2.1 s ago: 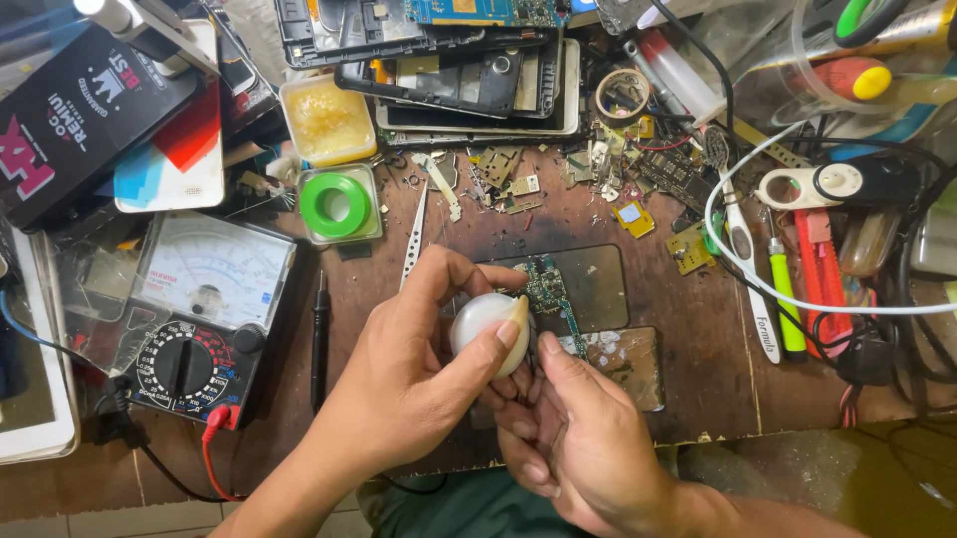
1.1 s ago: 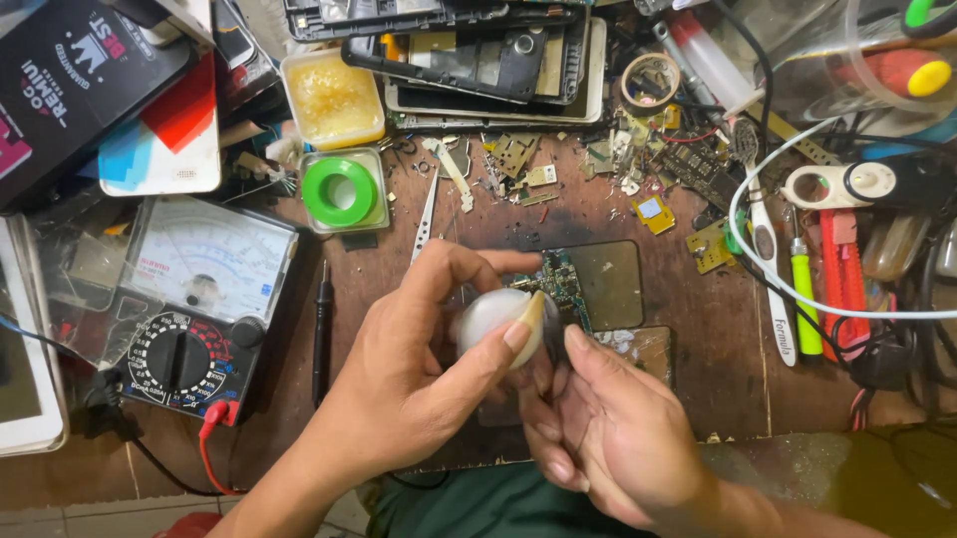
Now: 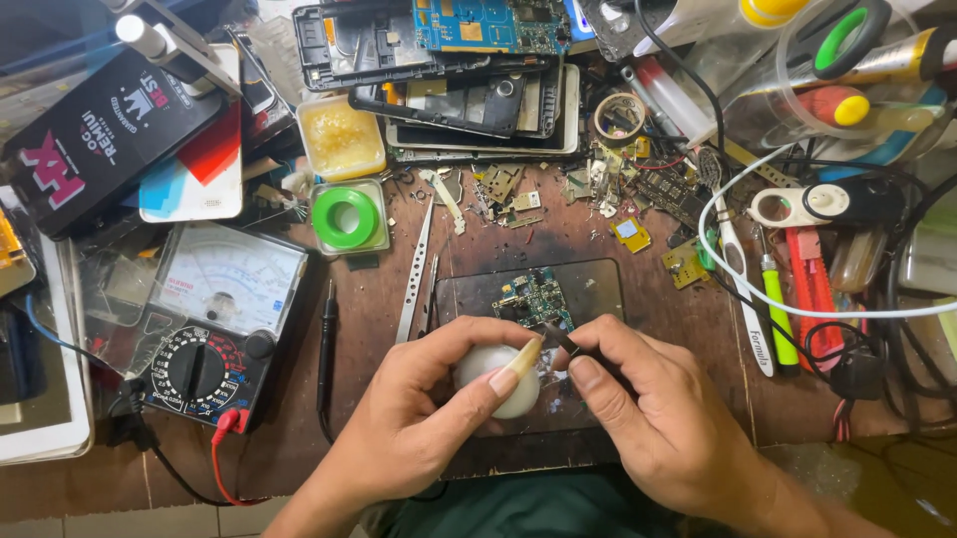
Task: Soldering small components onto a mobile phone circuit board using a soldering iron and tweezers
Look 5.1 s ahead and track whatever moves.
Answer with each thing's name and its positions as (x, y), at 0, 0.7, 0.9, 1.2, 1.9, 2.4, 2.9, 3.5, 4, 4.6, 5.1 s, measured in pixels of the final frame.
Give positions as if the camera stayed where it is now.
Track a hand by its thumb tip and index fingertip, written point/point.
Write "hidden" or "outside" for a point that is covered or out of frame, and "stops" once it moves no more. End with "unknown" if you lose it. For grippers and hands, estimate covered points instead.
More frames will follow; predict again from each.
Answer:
white spool of desoldering wick with green label: (496, 381) (481, 385) (483, 383) (483, 380) (486, 368) (494, 343) (488, 341) (456, 352) (477, 361) (491, 369) (493, 378)
red-handled wire cutters: (586, 356) (573, 353) (573, 353) (568, 350) (543, 375) (535, 391) (538, 393) (547, 379) (583, 369) (590, 384) (642, 343)
left hand: (510, 376)/(533, 343) (480, 362)/(513, 336) (484, 361)/(514, 334) (483, 360)/(513, 334) (506, 353)/(511, 337) (536, 333)/(517, 324) (527, 331)/(516, 319) (494, 343)/(493, 332) (506, 351)/(504, 339) (522, 361)/(520, 349) (533, 375)/(529, 364)
right hand: (578, 369)/(561, 361) (576, 368)/(555, 374) (574, 369)/(557, 375) (574, 364)/(564, 378) (562, 360)/(530, 421) (549, 368)/(513, 400) (546, 362)/(514, 425) (572, 396)/(552, 349) (587, 389)/(552, 402) (591, 408)/(557, 408) (606, 372)/(580, 352)

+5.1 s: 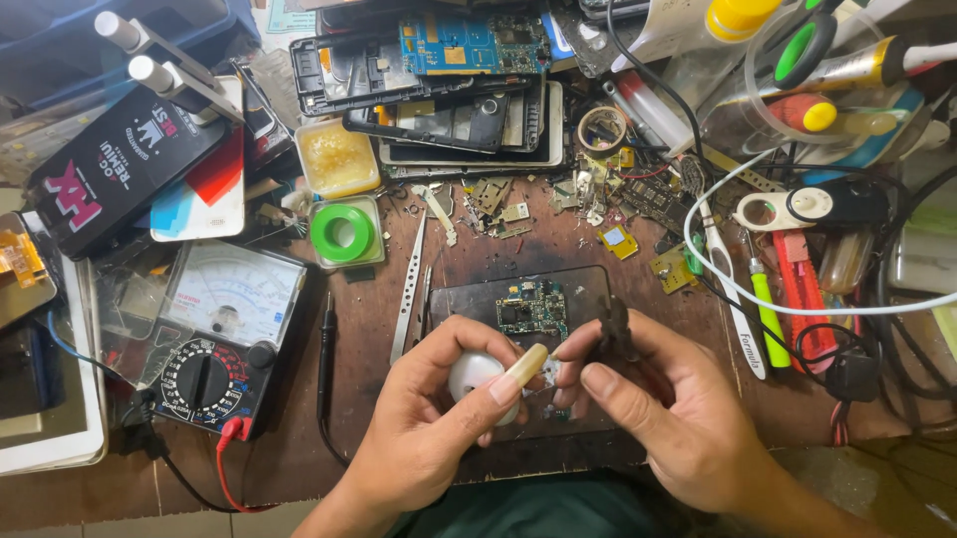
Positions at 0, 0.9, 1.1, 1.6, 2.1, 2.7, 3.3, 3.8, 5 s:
white spool of desoldering wick with green label: (478, 384) (479, 388) (479, 388) (473, 392) (433, 378) hidden hidden hidden hidden
red-handled wire cutters: (624, 348) (594, 356) (596, 357) (590, 368) (606, 319) (572, 316) (591, 311) (575, 313) (650, 275)
left hand: (515, 380)/(514, 370) (519, 386)/(516, 380) (521, 384)/(516, 375) (519, 376)/(507, 381) (471, 355)/(456, 358) (427, 316)/(423, 305) (421, 313)/(411, 302) (414, 314)/(404, 304) (406, 311)/(398, 303)
right hand: (588, 377)/(565, 358) (550, 387)/(561, 386) (550, 386)/(555, 380) (550, 384)/(553, 373) (574, 321)/(581, 304) (561, 321)/(559, 305) (557, 320)/(573, 298) (574, 321)/(551, 301) (676, 299)/(613, 280)

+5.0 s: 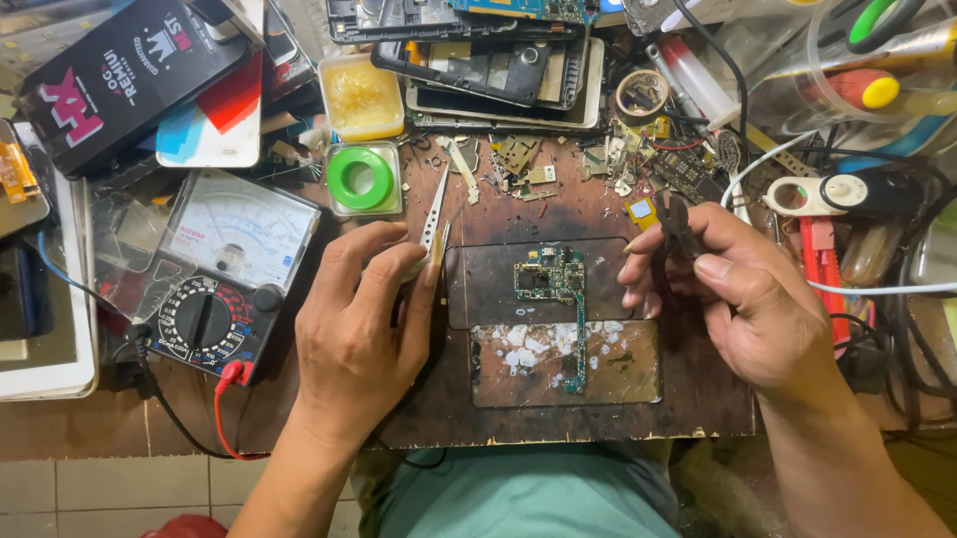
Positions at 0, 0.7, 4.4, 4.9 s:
red-handled wire cutters: (680, 247) (672, 247) (659, 236) (659, 236)
slim metal tweezers: (444, 247) hidden (410, 392) (502, 302)
left hand: (426, 263)/(418, 253) (428, 265)/(426, 259) (439, 353)/(445, 286) (517, 297)/(538, 270)
right hand: (708, 272)/(638, 251) (708, 267)/(638, 254) outside (736, 339)/(758, 333)

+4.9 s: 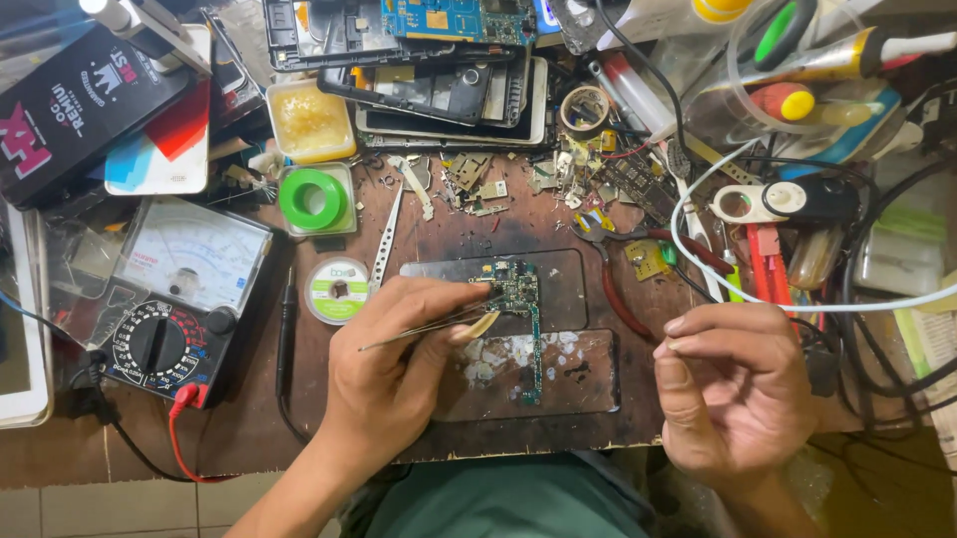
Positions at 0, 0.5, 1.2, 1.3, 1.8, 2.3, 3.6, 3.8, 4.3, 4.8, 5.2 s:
left hand: (454, 318)/(475, 291) (461, 309)/(452, 300) (460, 307)/(452, 298) (462, 305)/(454, 296) (463, 303)/(453, 297) (463, 306)/(457, 298) (463, 313)/(463, 309) (463, 314)/(465, 311) (463, 309)/(459, 303) stops
right hand: (671, 354)/(692, 347) (619, 338)/(632, 326) (608, 330)/(615, 322) (606, 330)/(614, 323) (606, 335)/(614, 327) stops

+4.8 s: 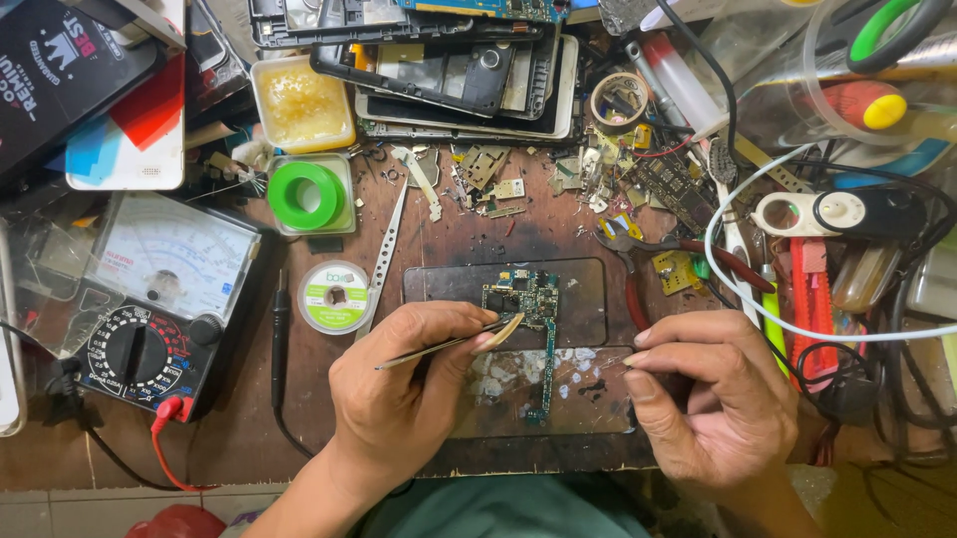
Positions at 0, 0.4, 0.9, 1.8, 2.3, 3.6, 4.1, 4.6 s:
slim metal tweezers: (446, 344) (445, 345) (420, 337) (432, 336) (432, 361) (439, 358) stops
left hand: (476, 333)/(473, 327) (477, 334)/(471, 326) (459, 329)/(453, 324) (453, 336)/(445, 329) (463, 358)/(455, 349) stops
right hand: (638, 367)/(643, 363) (639, 366)/(642, 364) (639, 365)/(647, 364) (572, 342)/(548, 328) (555, 337)/(563, 336) (554, 339)/(556, 337) stops

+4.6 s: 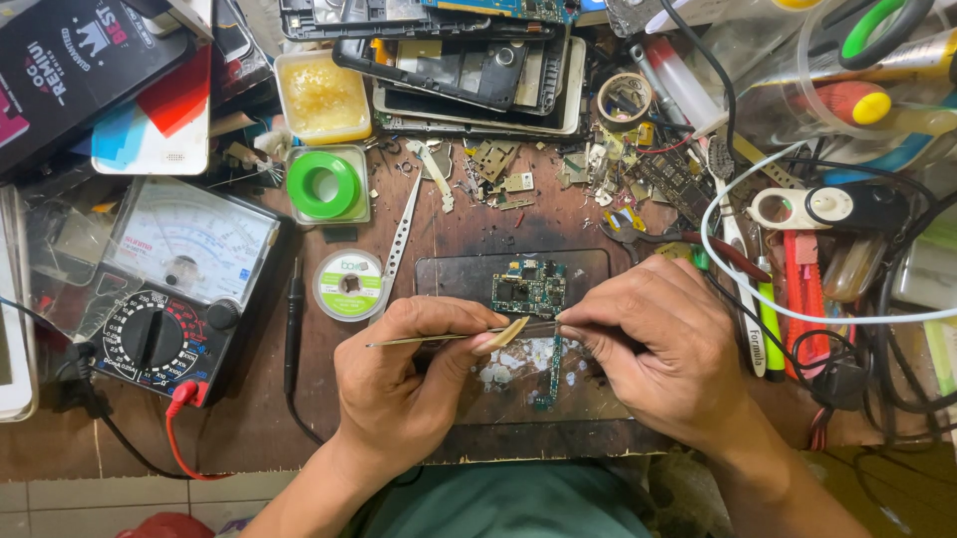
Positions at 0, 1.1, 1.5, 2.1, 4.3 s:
slim metal tweezers: (456, 335) (414, 288) (408, 304) (412, 327) (316, 342)
left hand: (483, 333)/(477, 328) (420, 276)/(410, 282) (425, 299)/(417, 299) (423, 324)/(412, 316) (329, 331)/(305, 328)
right hand: (564, 319)/(564, 319) (611, 302)/(619, 288) (616, 302)/(623, 287) (618, 367)/(621, 337) (781, 404)/(783, 362)

